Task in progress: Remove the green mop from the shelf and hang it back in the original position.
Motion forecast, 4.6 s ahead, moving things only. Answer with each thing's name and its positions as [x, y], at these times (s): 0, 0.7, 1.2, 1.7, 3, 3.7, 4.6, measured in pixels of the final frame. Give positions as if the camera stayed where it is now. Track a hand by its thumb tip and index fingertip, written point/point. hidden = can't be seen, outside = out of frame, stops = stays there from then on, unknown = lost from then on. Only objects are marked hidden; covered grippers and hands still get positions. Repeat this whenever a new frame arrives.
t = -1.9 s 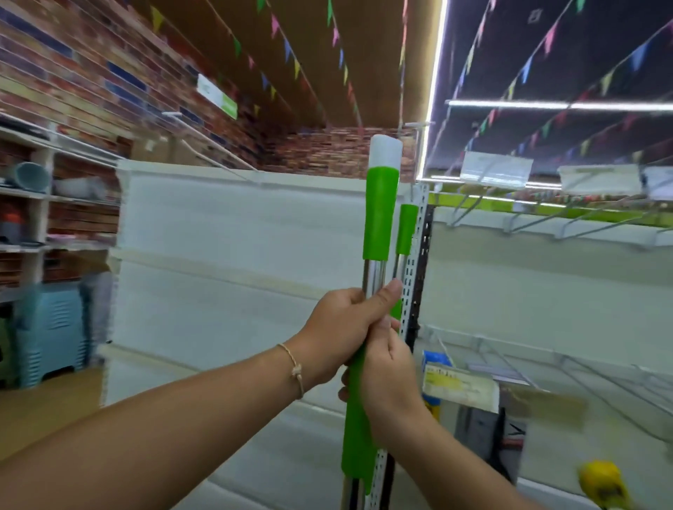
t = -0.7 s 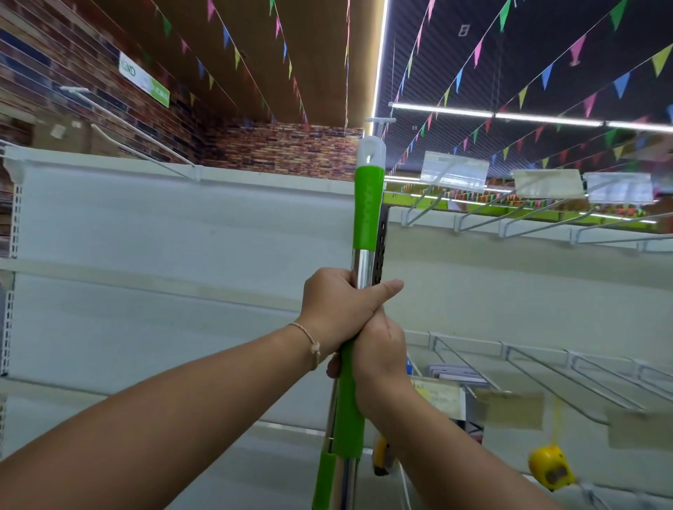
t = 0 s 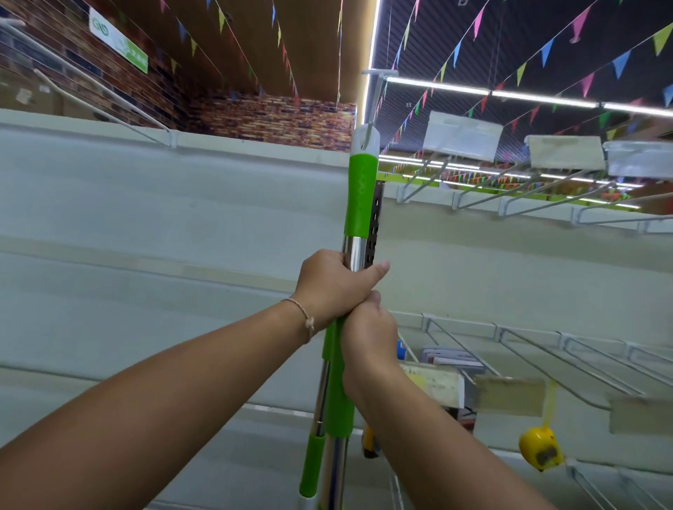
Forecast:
green-handled sponge mop: [339, 405] [343, 383] [349, 349] [349, 353] [356, 367] [345, 347] [371, 347]
left hand: [386, 261]/[359, 282] [389, 259]/[352, 279] [388, 257]/[357, 277] [393, 256]/[363, 277] [373, 268]/[365, 294] [370, 265]/[358, 283] [392, 275]/[367, 291]
right hand: [374, 290]/[340, 298] [331, 322]/[360, 284] [342, 316]/[362, 283] [333, 326]/[373, 288] [332, 370]/[373, 328] [326, 357]/[368, 314] [342, 389]/[394, 349]

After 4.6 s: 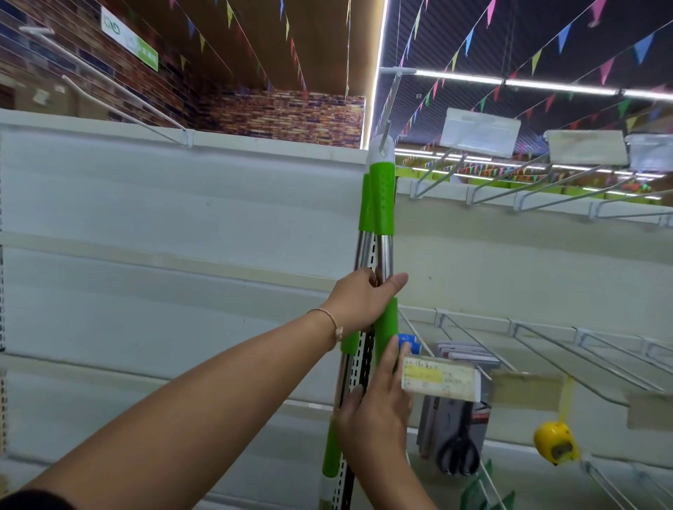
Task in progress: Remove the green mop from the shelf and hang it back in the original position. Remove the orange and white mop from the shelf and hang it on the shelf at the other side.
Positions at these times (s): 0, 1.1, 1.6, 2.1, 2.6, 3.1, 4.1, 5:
green-handled sponge mop: [386, 342] [369, 352] [370, 398] [370, 398] hidden hidden hidden hidden
left hand: [407, 271]/[382, 287] [367, 345]/[355, 337] [381, 347]/[381, 361] outside unknown
right hand: [358, 382]/[410, 344] [326, 403]/[370, 355] [357, 412]/[391, 360] outside unknown

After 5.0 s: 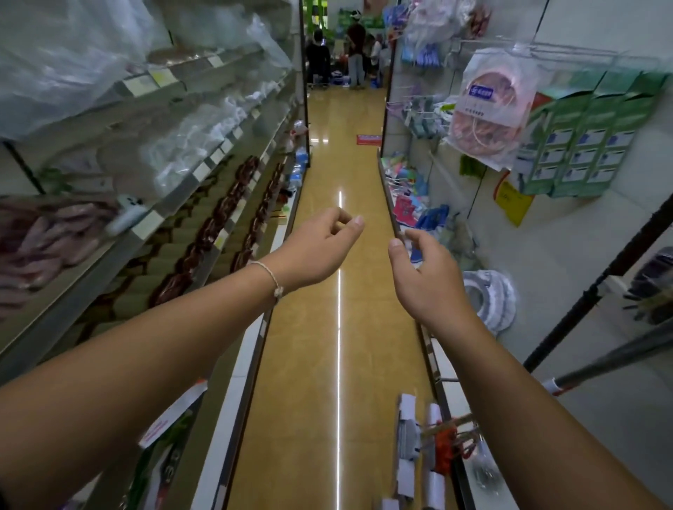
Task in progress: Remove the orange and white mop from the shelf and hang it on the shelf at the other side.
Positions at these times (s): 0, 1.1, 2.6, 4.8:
orange and white flat mop: [542, 390] [542, 390] [560, 389] [479, 352]
left hand: [364, 214]/[357, 221] [450, 149]/[449, 163] [652, 300]/[642, 310] [540, 275]/[533, 287]
right hand: [395, 236]/[406, 223] [463, 183]/[480, 185] [647, 313]/[649, 325] [523, 267]/[518, 264]

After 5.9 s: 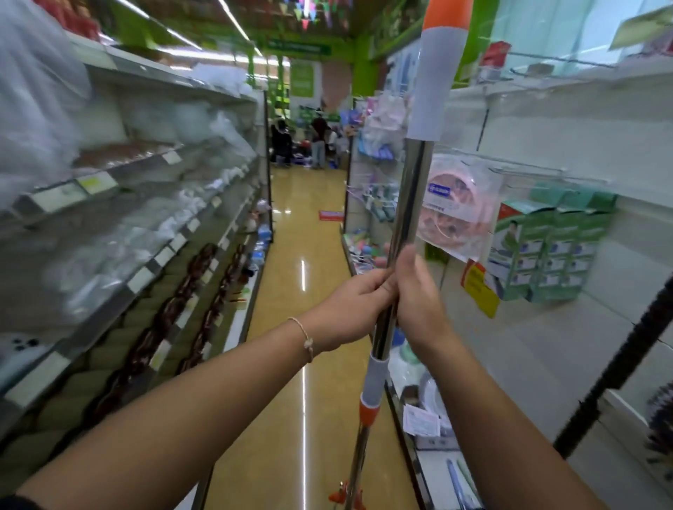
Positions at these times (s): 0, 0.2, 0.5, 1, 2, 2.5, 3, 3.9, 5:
orange and white flat mop: [379, 358] [375, 366] [360, 398] outside hidden hidden hidden hidden hidden
left hand: [400, 275]/[408, 290] [395, 266]/[402, 287] [371, 274]/[384, 299] [344, 406]/[353, 431] unknown
right hand: [410, 242]/[377, 257] [399, 273]/[362, 276] [379, 287]/[330, 284] [340, 454]/[250, 396] unknown

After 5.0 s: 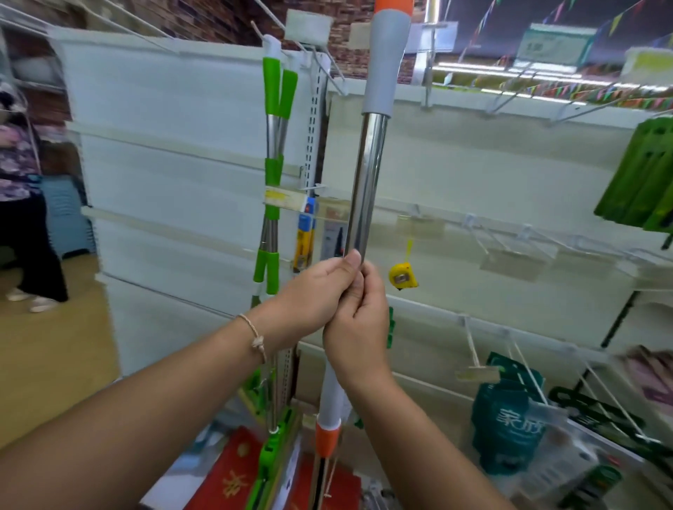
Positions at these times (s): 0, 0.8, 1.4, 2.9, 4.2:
orange and white flat mop: [335, 368] [254, 290] [213, 264] [118, 239] [40, 203]
left hand: [361, 250]/[373, 281] [279, 203]/[288, 238] [230, 195]/[241, 220] [125, 152]/[163, 193] [46, 137]/[75, 158]
right hand: [354, 269]/[339, 257] [275, 222]/[261, 213] [225, 212]/[234, 202] [147, 175]/[157, 179] [61, 151]/[67, 150]

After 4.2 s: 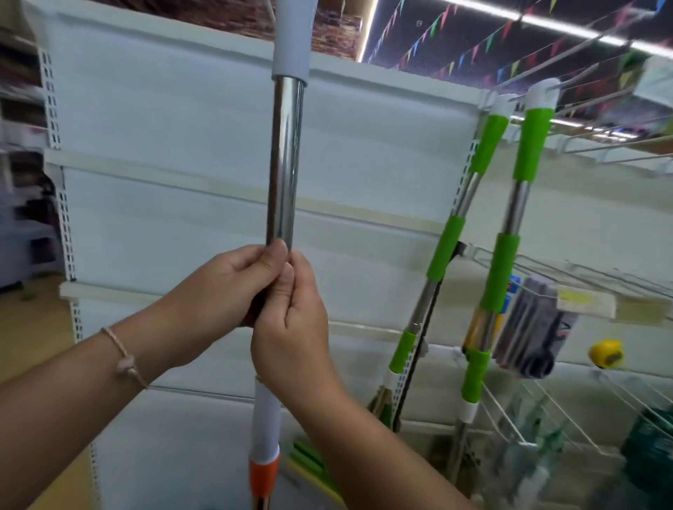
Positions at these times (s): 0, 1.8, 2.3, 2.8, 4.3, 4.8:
orange and white flat mop: [268, 384] [196, 236] [180, 254] [200, 262] [174, 298] [185, 274]
left hand: [286, 245]/[307, 273] [244, 158]/[226, 198] [241, 115]/[219, 143] [265, 113]/[235, 141] [246, 85]/[265, 120] [250, 74]/[258, 104]

